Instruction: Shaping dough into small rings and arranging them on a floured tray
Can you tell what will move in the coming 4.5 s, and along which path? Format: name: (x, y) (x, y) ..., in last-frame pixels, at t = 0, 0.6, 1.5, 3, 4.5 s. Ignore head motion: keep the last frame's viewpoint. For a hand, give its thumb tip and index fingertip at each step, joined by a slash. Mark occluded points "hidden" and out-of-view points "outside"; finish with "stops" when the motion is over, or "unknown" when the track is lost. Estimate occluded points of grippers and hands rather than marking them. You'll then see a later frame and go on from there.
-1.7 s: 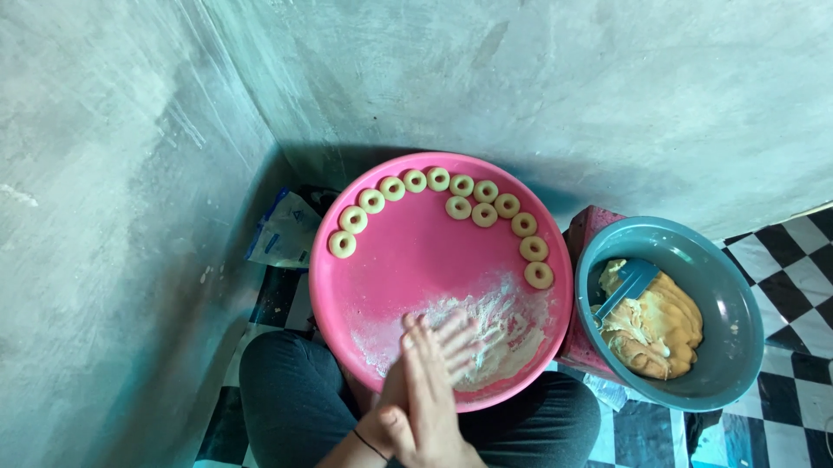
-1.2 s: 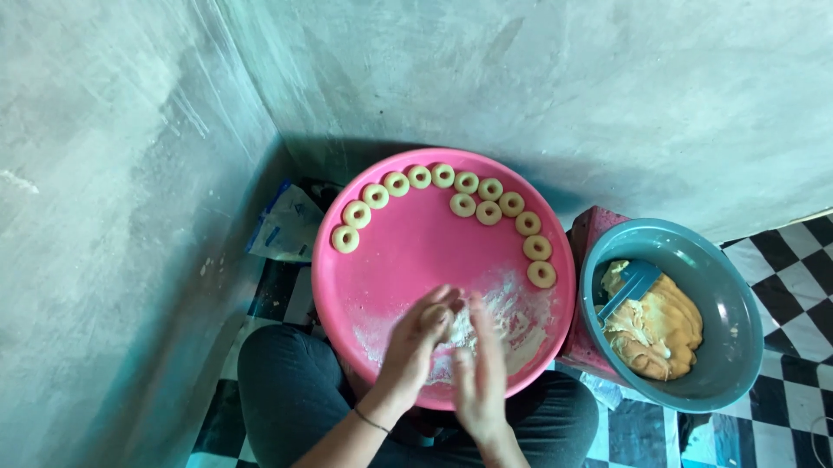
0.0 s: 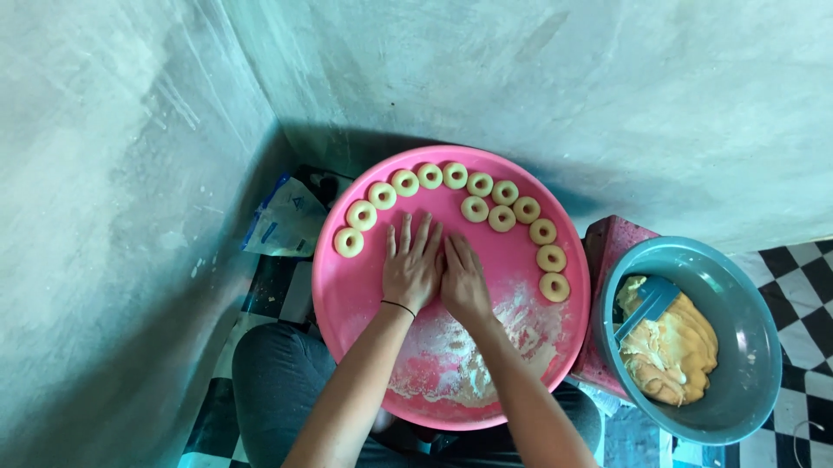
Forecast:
right hand: (448, 268)/(445, 239) (469, 264)/(473, 244) (449, 269)/(444, 243) (453, 266)/(457, 249) (455, 273)/(453, 248)

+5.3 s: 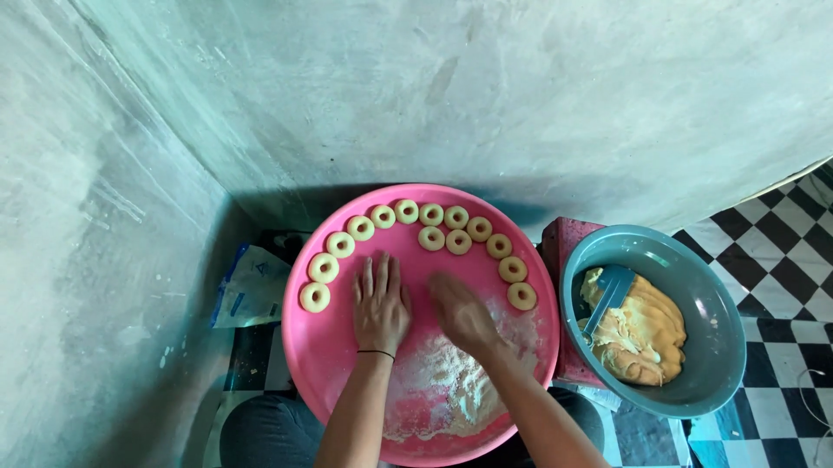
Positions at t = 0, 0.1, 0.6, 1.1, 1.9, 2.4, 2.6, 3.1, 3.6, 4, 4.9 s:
small dough ball: hidden (438, 290) hidden hidden (433, 293) (452, 297) (480, 261) hidden hidden hidden (457, 272)
right hand: (434, 298)/(428, 283) (436, 294)/(433, 277) (442, 294)/(438, 276) (431, 317)/(420, 295) (442, 309)/(429, 289) (448, 304)/(441, 291) (466, 273)/(475, 247) (433, 307)/(423, 279) (438, 308)/(433, 282) (437, 308)/(425, 286) (454, 289)/(449, 273)

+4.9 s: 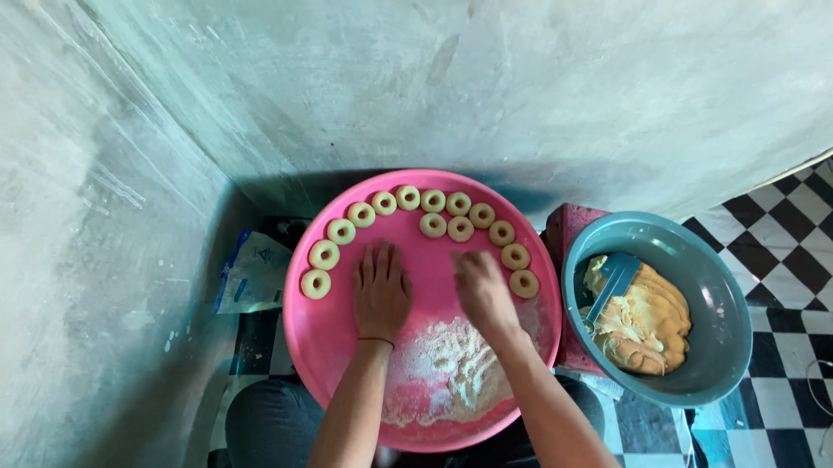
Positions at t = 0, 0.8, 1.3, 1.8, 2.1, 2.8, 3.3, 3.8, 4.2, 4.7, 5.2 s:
small dough ball: (458, 259) (454, 258) (443, 269) (431, 281) (434, 277) (431, 280) (468, 251) (451, 264) (439, 274) (444, 273) (449, 273)
right hand: (455, 276)/(451, 260) (452, 274)/(448, 262) (432, 283)/(425, 256) (428, 285)/(430, 259) (430, 274)/(437, 249) (454, 270)/(451, 244) (460, 275)/(461, 244) (434, 297)/(422, 278) (435, 279)/(437, 258) (432, 295)/(423, 281) (442, 283)/(452, 261)

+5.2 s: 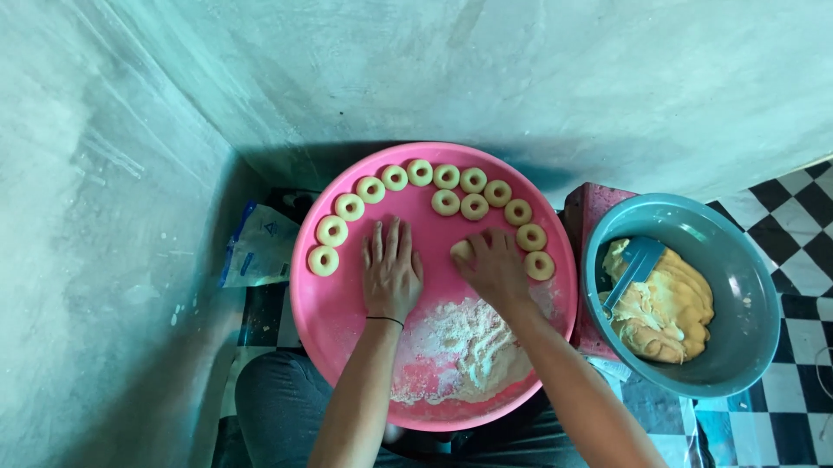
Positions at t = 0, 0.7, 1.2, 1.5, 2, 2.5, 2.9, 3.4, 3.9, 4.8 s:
small dough ball: (462, 252) (459, 257) (460, 250) (443, 262) (444, 260) (444, 258) hidden hidden hidden hidden
right hand: (454, 263)/(466, 240) (459, 270)/(448, 251) (455, 261)/(450, 244) (443, 275)/(432, 254) (446, 267)/(440, 251) (442, 270)/(437, 244) (439, 259)/(441, 238) (448, 266)/(440, 241) (451, 271)/(441, 250) (443, 262)/(442, 241)

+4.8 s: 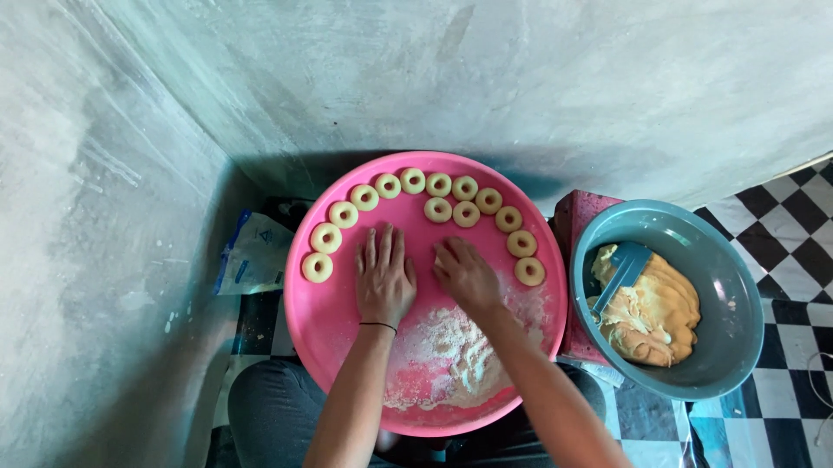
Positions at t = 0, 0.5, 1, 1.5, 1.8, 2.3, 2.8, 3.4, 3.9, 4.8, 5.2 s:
right hand: (436, 270)/(434, 249) (430, 270)/(429, 247) (430, 290)/(420, 266) (444, 273)/(442, 265) (448, 270)/(450, 245) (444, 283)/(436, 273) (445, 261)/(445, 237) (437, 279)/(431, 257) (450, 281)/(440, 275) (449, 266)/(449, 248) (451, 254)/(445, 233)

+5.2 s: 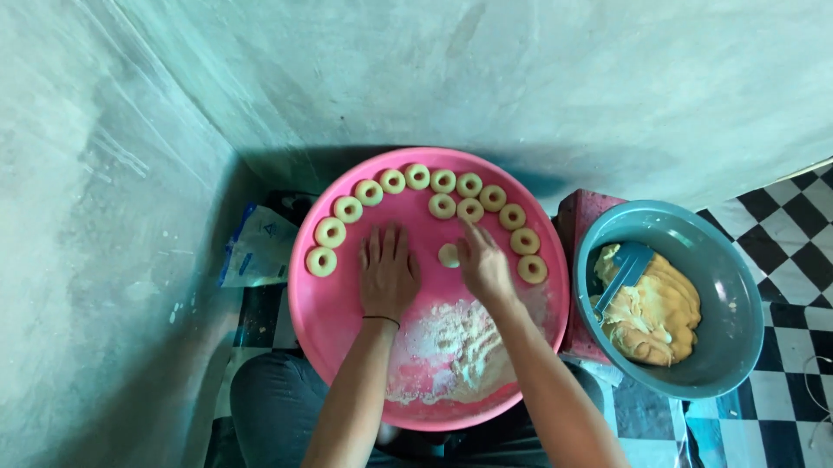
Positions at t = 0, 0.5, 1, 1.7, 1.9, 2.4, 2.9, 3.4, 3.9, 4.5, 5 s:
small dough ball: (449, 255) (449, 255) (449, 255) (449, 255) (449, 255) (449, 255) (478, 236) (458, 250) (440, 262) (478, 227) hidden
right hand: (455, 250)/(449, 229) (459, 249)/(459, 222) (436, 283)/(426, 260) (434, 267)/(437, 232) (437, 273)/(429, 264) (460, 255)/(467, 224) (470, 248)/(469, 223) (447, 272)/(439, 248) (437, 271)/(437, 241) (466, 243)/(466, 214) (434, 284)/(423, 261)

